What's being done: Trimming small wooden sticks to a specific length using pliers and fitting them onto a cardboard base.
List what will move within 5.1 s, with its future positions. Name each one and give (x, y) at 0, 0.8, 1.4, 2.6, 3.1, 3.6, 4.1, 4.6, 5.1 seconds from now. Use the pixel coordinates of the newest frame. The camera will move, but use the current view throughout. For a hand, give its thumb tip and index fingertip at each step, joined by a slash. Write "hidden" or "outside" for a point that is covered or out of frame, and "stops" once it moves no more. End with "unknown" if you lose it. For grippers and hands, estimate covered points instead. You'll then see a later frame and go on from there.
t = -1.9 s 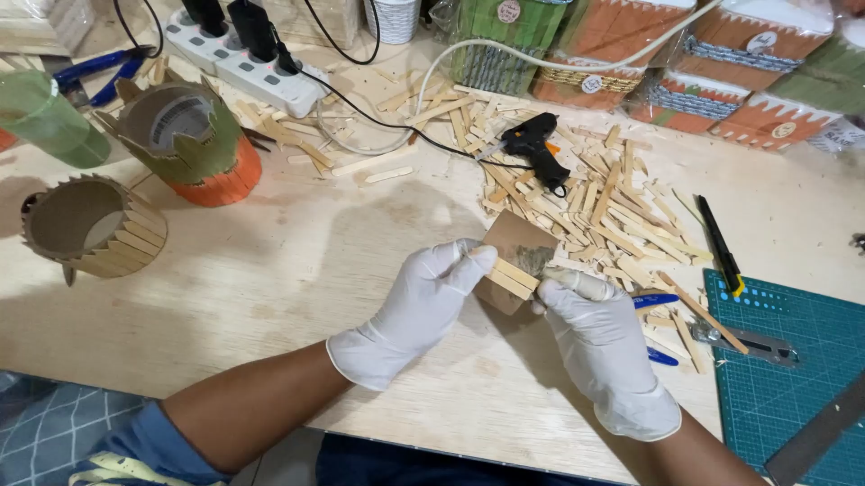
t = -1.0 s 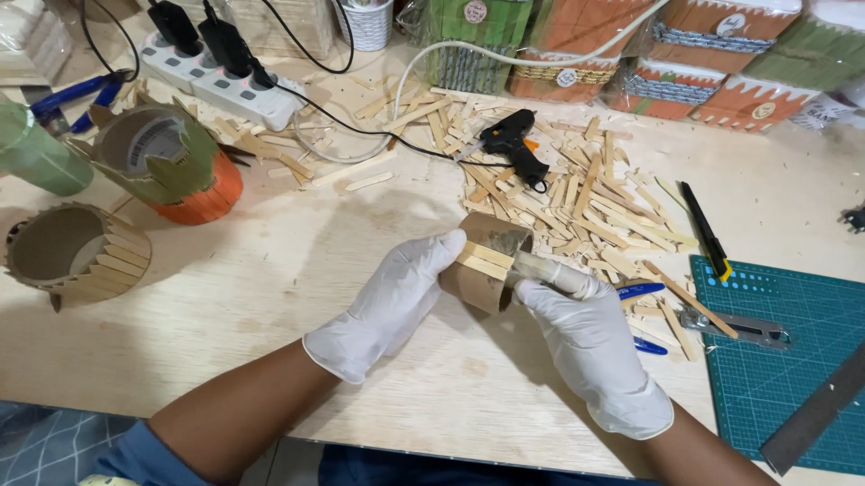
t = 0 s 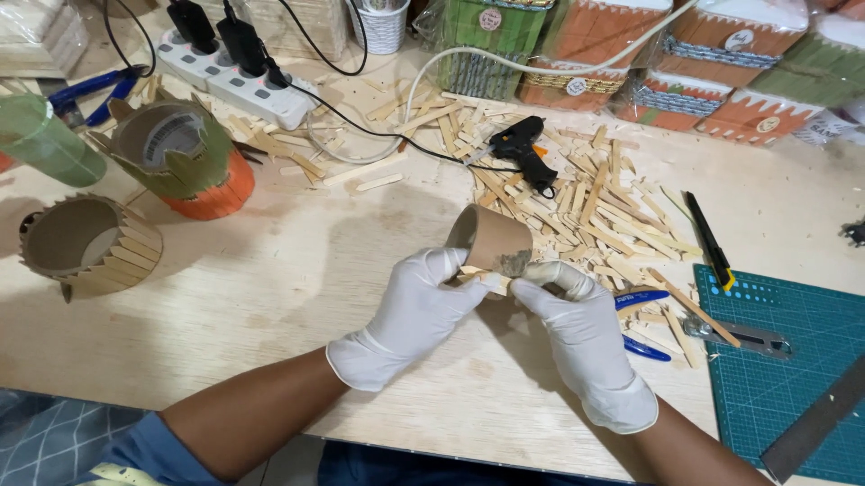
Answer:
cardboard ring with wooden strips: (491, 248) (489, 280) stops
flat wooden craft stick: hidden hidden hidden (545, 210) (543, 204) (513, 195) (502, 176) (522, 185) (512, 194)
left hand: (498, 280)/(491, 257) (508, 330)/(495, 319) (503, 188)/(522, 184) (514, 204)/(514, 212) (496, 175)/(509, 184) (477, 189)/(472, 181) (462, 182)/(453, 174) (491, 187)/(486, 176) (507, 195)/(512, 187)
right hand: (505, 288)/(513, 281) (663, 207)/(666, 204) (603, 223)/(605, 213) (575, 234)/(580, 224) (593, 227)/(587, 224) (707, 195)/(693, 192) (644, 229)/(654, 217) (641, 230)/(647, 222) (599, 229)/(596, 225)

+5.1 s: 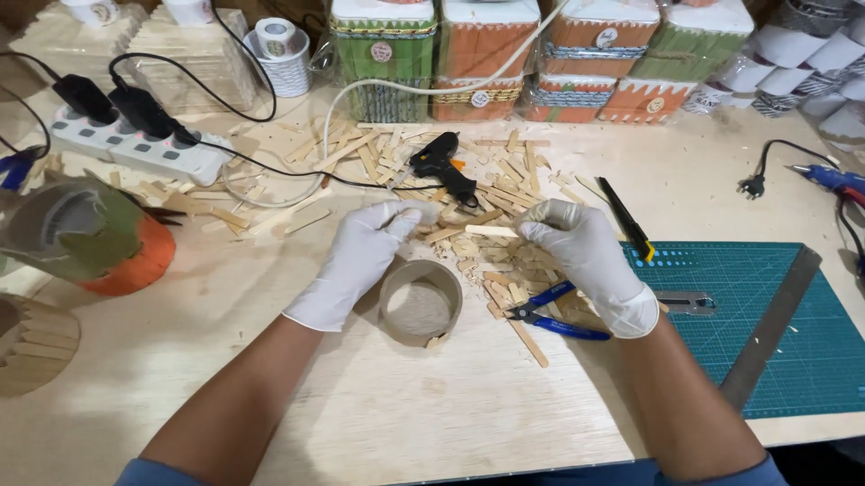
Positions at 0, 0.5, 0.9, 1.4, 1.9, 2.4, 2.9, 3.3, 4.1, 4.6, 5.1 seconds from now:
flat wooden craft stick: (430, 212) (462, 228) (461, 219) (444, 211) (432, 206) (428, 205) (426, 202) (427, 203) (432, 205) (439, 221) (469, 230)
flat wooden craft stick: (495, 231) (471, 231) hidden hidden hidden hidden hidden hidden hidden hidden hidden
flat wooden craft stick: hidden hidden hidden hidden hidden hidden hidden hidden (521, 181) (498, 202) (473, 230)
left hand: (424, 214)/(430, 204) (448, 239)/(443, 225) (430, 226)/(422, 214) (420, 221)/(413, 211) (408, 219)/(403, 206) (403, 219)/(397, 206) (400, 218)/(395, 208) (397, 218)/(396, 210) (418, 220)/(411, 218) (423, 225)/(406, 234) (434, 237)/(434, 226)
right hand: (518, 229)/(516, 226) (484, 238)/(483, 224) (584, 183)/(564, 187) (604, 179)/(591, 177) (541, 232)/(551, 223) (518, 249)/(529, 233) (555, 212)/(562, 195) (507, 247)/(514, 234) (553, 199)/(556, 190) (534, 211)/(531, 199) (507, 224)/(508, 211)

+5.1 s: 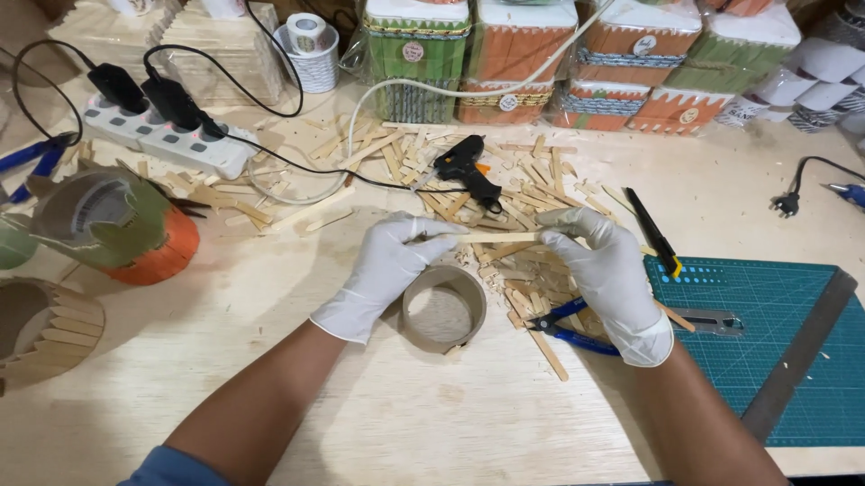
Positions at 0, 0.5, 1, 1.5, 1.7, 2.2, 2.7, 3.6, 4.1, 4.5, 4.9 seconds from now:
flat wooden craft stick: (493, 238) (479, 215) (451, 190) (448, 193) (443, 193) (509, 231) (503, 292) (522, 262) (501, 251) (466, 174) (490, 217)
blue-handled cutting pliers: (565, 324) (565, 324) (565, 324) (570, 319) (587, 303) (593, 254) (590, 248) (581, 249) (577, 290) stops
black and yellow utility knife: (653, 232) (653, 232) (653, 232) (653, 232) (653, 232) (653, 232) (653, 232) (653, 232) (653, 232) (666, 221) (581, 229)
left hand: (457, 243)/(457, 231) (445, 225)/(441, 223) (408, 208)/(411, 198) (414, 212)/(413, 204) (417, 217)/(417, 207) (463, 245)/(463, 232) (474, 305)/(477, 290) (494, 296)/(501, 301) (479, 287)/(493, 293) (450, 205)/(461, 210) (479, 241)/(490, 246)
right hand: (532, 234)/(534, 220) (618, 192)/(608, 182) (681, 225)/(688, 222) (580, 355)/(586, 292) (584, 330)/(602, 289) (614, 260)/(555, 255) (533, 259)/(531, 247) (564, 266)/(561, 252) (614, 258)/(634, 239) (668, 234)/(682, 237) (583, 248)/(575, 248)

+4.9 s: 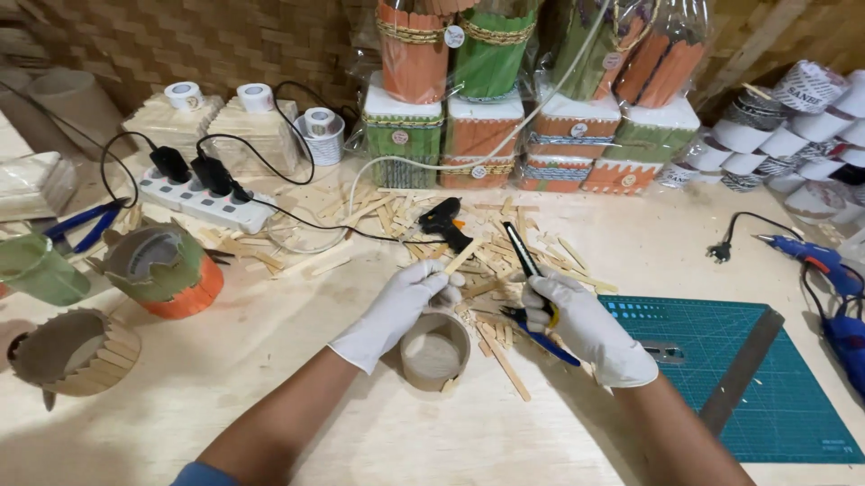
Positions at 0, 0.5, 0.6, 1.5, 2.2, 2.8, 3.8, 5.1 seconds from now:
flat wooden craft stick: (459, 259) (446, 226) (448, 225) (457, 232) (459, 233) (478, 245) (473, 253) (481, 272)
black and yellow utility knife: (528, 267) (503, 247) (493, 240) (509, 250) (498, 255) (518, 266) (510, 264) (551, 248)
left hand: (451, 279)/(460, 283) (443, 250)/(451, 250) (441, 238)/(447, 226) (449, 243)/(462, 232) (452, 239)/(469, 236) (470, 257)/(483, 258) (470, 257)/(483, 257) (473, 282)/(485, 291)
right hand: (531, 282)/(526, 283) (509, 265)/(499, 278) (506, 259)/(499, 278) (516, 262)/(510, 288) (504, 266)/(504, 290) (522, 271)/(518, 275) (519, 268)/(516, 270) (556, 253)/(555, 262)

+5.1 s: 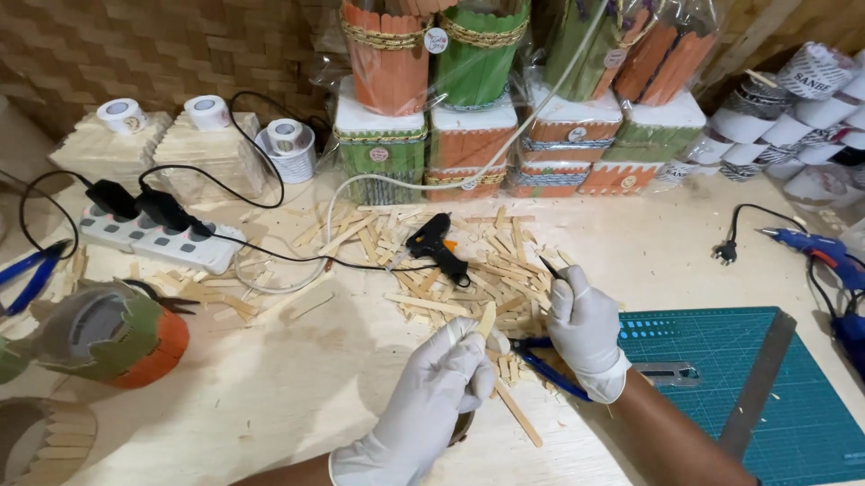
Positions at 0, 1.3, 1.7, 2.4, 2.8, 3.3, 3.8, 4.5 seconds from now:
flat wooden craft stick: (485, 325) (476, 318) (474, 330) (491, 357) (487, 350) (486, 357) (490, 360) (509, 365)
black and yellow utility knife: (557, 275) (514, 322) (514, 324) (557, 301) (522, 345) (523, 348) (567, 280) (565, 325)
left hand: (477, 338)/(491, 347) (480, 334)/(482, 347) (474, 337)/(483, 355) (485, 363)/(502, 384) (484, 365)/(500, 364) (472, 396)/(497, 388) (490, 378)/(494, 394) (498, 381)/(511, 381)
right hand: (563, 282)/(560, 289) (525, 332)/(532, 321) (522, 334)/(537, 321) (566, 309)/(560, 305) (533, 352)/(532, 342) (533, 357)/(535, 335) (574, 290)/(569, 284) (522, 345)/(517, 346)

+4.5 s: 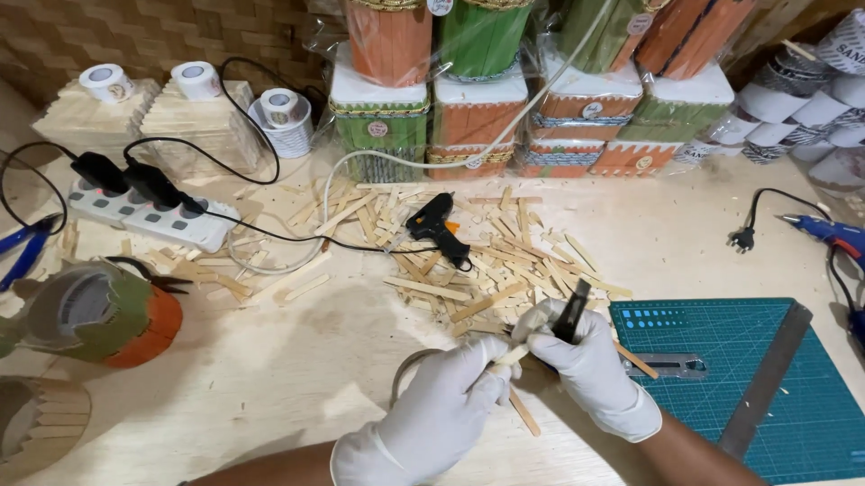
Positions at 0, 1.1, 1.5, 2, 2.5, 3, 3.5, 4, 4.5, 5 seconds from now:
flat wooden craft stick: (510, 356) (461, 274) (466, 282) (473, 290) (475, 302) (478, 305) (494, 341) (480, 314) (482, 328) (476, 314)
black and yellow utility knife: (570, 316) (517, 284) (517, 292) (513, 302) (513, 304) (514, 309) (556, 254) (519, 325) (517, 330) (549, 286)
left hand: (497, 373)/(511, 374) (461, 294)/(479, 301) (464, 293)/(481, 315) (469, 303)/(480, 330) (476, 309)/(483, 337) (477, 321)/(480, 347) (491, 355)/(497, 388) (480, 331)/(494, 356) (483, 348)/(493, 379) (476, 329)/(492, 356)
right hand: (524, 335)/(518, 336) (526, 291)/(521, 305) (524, 302)/(526, 305) (517, 309)/(522, 311) (519, 309)/(523, 311) (520, 320)/(528, 311) (564, 261)/(564, 271) (528, 333)/(530, 333) (524, 343)/(528, 332) (555, 293)/(553, 292)

